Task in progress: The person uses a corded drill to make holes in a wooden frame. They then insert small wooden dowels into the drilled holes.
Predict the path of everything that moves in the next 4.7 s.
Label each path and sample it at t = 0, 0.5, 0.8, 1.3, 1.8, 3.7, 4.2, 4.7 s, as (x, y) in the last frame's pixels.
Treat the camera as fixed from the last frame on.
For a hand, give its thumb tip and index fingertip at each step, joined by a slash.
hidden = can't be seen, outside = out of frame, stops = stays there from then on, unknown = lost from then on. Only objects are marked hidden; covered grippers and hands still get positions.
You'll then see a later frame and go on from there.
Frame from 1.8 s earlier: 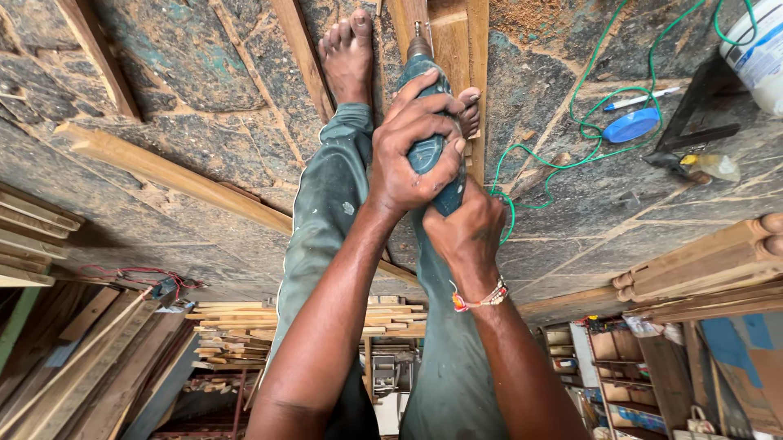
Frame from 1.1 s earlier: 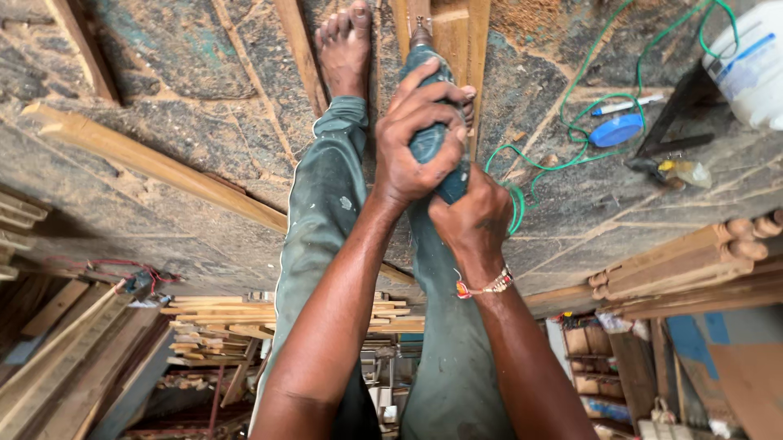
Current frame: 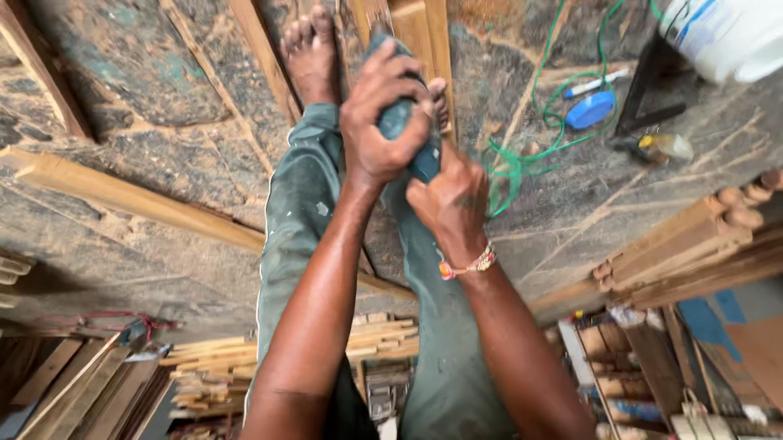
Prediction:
teal corded drill: (401, 108) (403, 109) (409, 102) (426, 84) (452, 109) outside stops
left hand: (415, 112)/(417, 101) (416, 111)/(416, 95) (421, 108)/(414, 91) (406, 90)/(399, 67) (442, 147)/(408, 93) unknown
right hand: (423, 172)/(435, 149) (425, 170)/(441, 152) (440, 158)/(454, 149) (471, 131)/(471, 105) (491, 186)/(495, 143) (366, 187)/(382, 161) (356, 193)/(368, 167) (353, 186)/(366, 164)

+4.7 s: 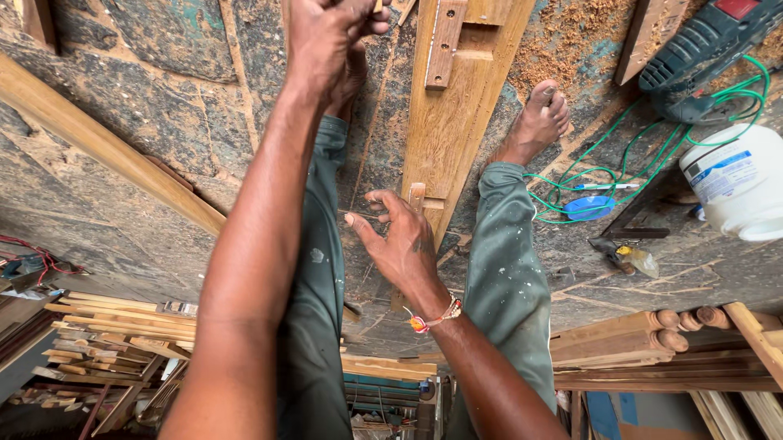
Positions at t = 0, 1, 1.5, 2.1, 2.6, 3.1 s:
small wooden dowel: (378, 6) hidden hidden (436, 48) (424, 114) (546, 200)
right hand: (348, 220)/(370, 198) (351, 228)/(369, 204) (346, 231)/(365, 205) (344, 232)/(364, 205) (402, 198)/(410, 184) (549, 220)/(546, 206)

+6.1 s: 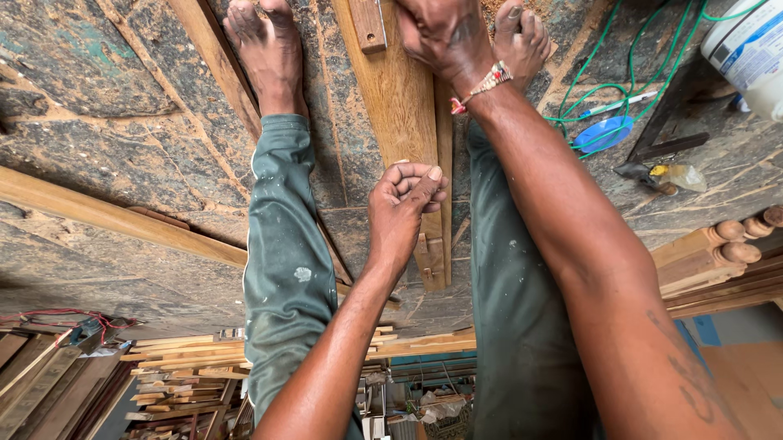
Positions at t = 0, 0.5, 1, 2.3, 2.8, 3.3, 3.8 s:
small wooden dowel: hidden hidden hidden outside (643, 113) hidden hidden
left hand: (435, 173)/(433, 173) (436, 171)/(433, 172) (437, 171)/(434, 172) (449, 171)/(447, 174) (450, 170)/(447, 169) (440, 157)/(438, 161) (425, 158)/(425, 160)

